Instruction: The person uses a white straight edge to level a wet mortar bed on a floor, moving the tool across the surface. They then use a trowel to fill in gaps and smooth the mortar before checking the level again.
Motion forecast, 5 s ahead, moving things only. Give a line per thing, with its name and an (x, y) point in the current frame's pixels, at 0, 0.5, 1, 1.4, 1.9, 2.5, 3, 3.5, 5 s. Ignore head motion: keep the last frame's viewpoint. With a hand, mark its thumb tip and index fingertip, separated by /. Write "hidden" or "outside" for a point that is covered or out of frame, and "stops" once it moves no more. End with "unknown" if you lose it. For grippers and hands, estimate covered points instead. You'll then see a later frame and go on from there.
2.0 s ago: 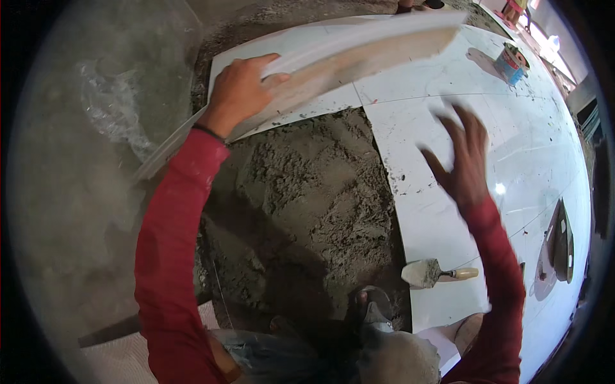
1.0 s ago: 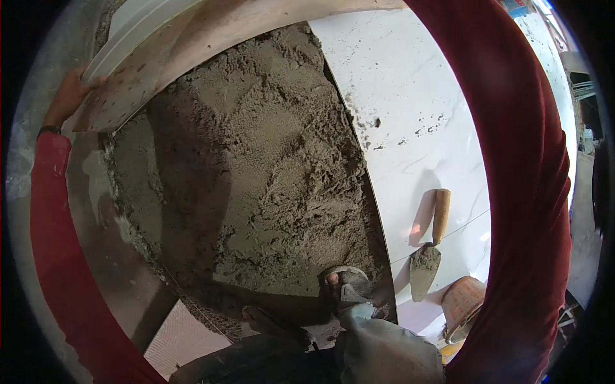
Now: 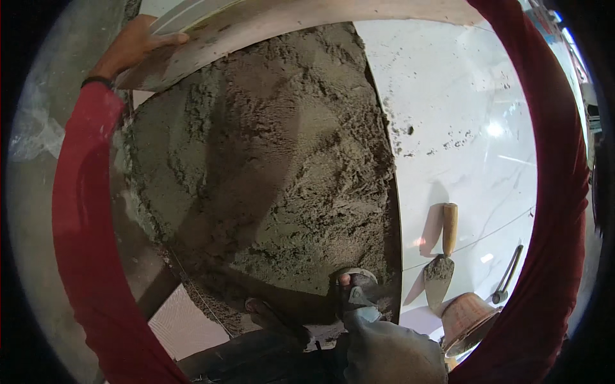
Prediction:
white straight edge with wooden board: (283, 14) (291, 8) (316, 27) (349, 163) (264, 25) (281, 2) outside (290, 23) (270, 32)
left hand: (185, 42)/(166, 38) (182, 52)/(168, 40) (188, 87)/(163, 63) (219, 204)/(206, 187) (165, 82)/(151, 64) (155, 71)/(147, 57) (146, 73)/(138, 58) (147, 98)/(136, 79) (159, 105)/(152, 80)
right hand: outside (429, 6)/outside (446, 34)/(445, 10) (485, 146)/(484, 129) (395, 13)/outside outside outside (433, 15)/(443, 6) (391, 17)/outside

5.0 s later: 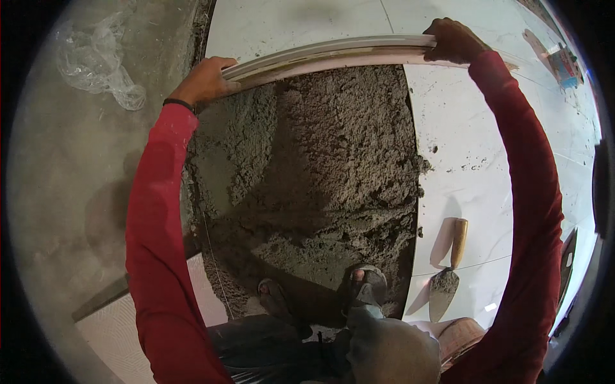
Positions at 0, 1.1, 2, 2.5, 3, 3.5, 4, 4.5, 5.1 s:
white straight edge with wooden board: (341, 53) (301, 54) (298, 50) (303, 49) (319, 175) (315, 58) (315, 151) (325, 268) (287, 91)
left hand: (239, 86)/(236, 64) (198, 82)/(205, 65) (202, 75)/(202, 59) (204, 80)/(204, 63) (209, 216)/(207, 200) (208, 84)/(208, 71) (208, 177)/(207, 160) (225, 275)/(230, 262) (190, 112)/(198, 95)
right hand: (432, 57)/(427, 41) (382, 48)/(385, 31) (415, 38)/(423, 19) (417, 47)/(422, 27) (444, 155)/(443, 139) (426, 56)/(428, 46) (455, 150)/(456, 134) (446, 256)/(447, 245) (404, 96)/(408, 82)

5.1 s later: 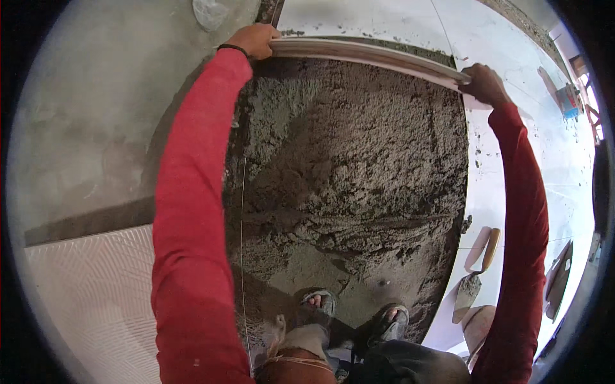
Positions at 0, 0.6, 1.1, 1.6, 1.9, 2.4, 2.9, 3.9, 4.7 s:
white straight edge with wooden board: (375, 56) (382, 234) (432, 71) (429, 51) (425, 50) (450, 94) (450, 210) (438, 64) (449, 205)
left hand: (266, 48)/(278, 37) (256, 252)/(261, 233) (322, 50)/(325, 31) (339, 36)/(340, 24) (342, 36)/(339, 21) (351, 75)/(345, 52) (352, 209)/(361, 190) (359, 56)/(356, 34) (350, 209)/(362, 190)
right hand: (461, 87)/(463, 78) (481, 224)/(479, 213) (501, 104)/(506, 92) (498, 76)/(504, 66) (481, 67)/(487, 58) (501, 123)/(503, 111) (504, 219)/(504, 214) (496, 89)/(497, 80) (508, 212)/(504, 202)

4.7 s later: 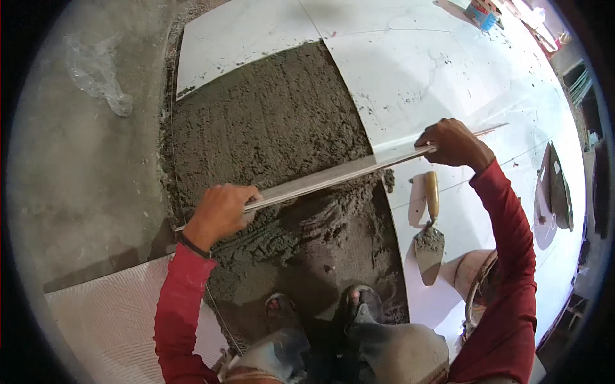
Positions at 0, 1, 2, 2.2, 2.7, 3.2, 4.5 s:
white straight edge with wooden board: (341, 174) (298, 65) (326, 169) (317, 122) (288, 50) (300, 71) (251, 70)
left hand: (248, 212)/(252, 194) (232, 88)/(225, 73) (253, 193)/(257, 174) (248, 149)/(248, 128) (234, 71)/(228, 58) (233, 95)/(231, 77) (201, 94)/(196, 80)
right hand: (430, 149)/(421, 142) (338, 57)/(345, 41) (385, 150)/(386, 146) (379, 111)/(380, 102) (329, 38)/(333, 27) (343, 60)/(341, 46) (296, 53)/(297, 39)

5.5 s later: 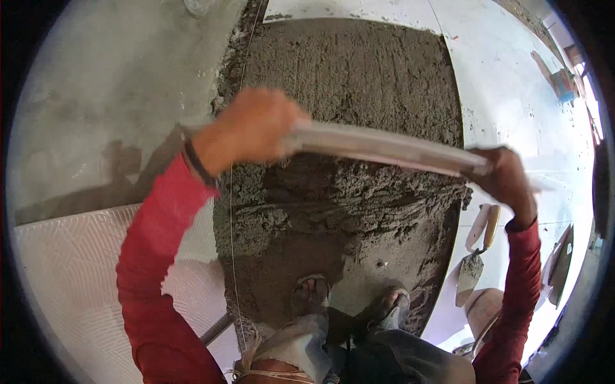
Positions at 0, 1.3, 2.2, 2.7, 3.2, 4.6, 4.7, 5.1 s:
white straight edge with wooden board: (384, 149) (395, 153) (437, 143) (413, 154) (422, 161) (433, 141) (427, 162) (423, 193)
left hand: (288, 157)/(292, 137) (271, 155)/(281, 137) (244, 150)/(266, 115) (231, 174)/(256, 148) (228, 178)/(243, 154) (303, 142)/(304, 126) (302, 169)/(304, 153) (292, 211)/(305, 189)
right hand: (467, 172)/(466, 155) (498, 174)/(493, 157) (535, 175)/(532, 161) (502, 178)/(501, 160) (494, 170)/(493, 157) (502, 152)/(498, 145) (498, 170)/(495, 163) (506, 195)/(502, 183)

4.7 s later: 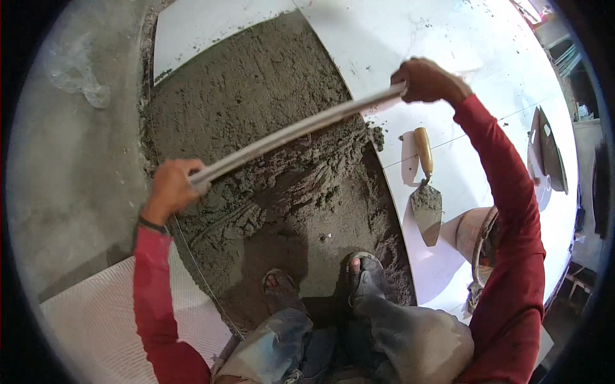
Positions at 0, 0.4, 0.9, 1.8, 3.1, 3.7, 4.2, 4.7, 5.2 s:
white straight edge with wooden board: (307, 127) (307, 156) (264, 74) (277, 76) (115, 105) (62, 173) (82, 197) (77, 202) (76, 230)
trowel with wooden handle: (426, 185) (426, 185) (426, 185) (426, 185) (346, 169) (383, 190) (350, 164) (377, 169) (312, 166)
left hand: (206, 185)/(203, 172) (209, 219)/(209, 199) (176, 121)/(176, 106) (102, 225)/(82, 192) (158, 258)/(146, 253) (137, 273)/(133, 270) (137, 263)/(134, 261) (128, 267)/(124, 263) (120, 277)/(115, 274)
right hand: (406, 94)/(398, 90) (422, 113)/(410, 104) (362, 48)/(351, 39) (507, 59)/(494, 29) (360, 189)/(366, 193) (397, 204)/(402, 216) (363, 186)/(372, 184) (387, 185)/(392, 194) (323, 183)/(326, 179)

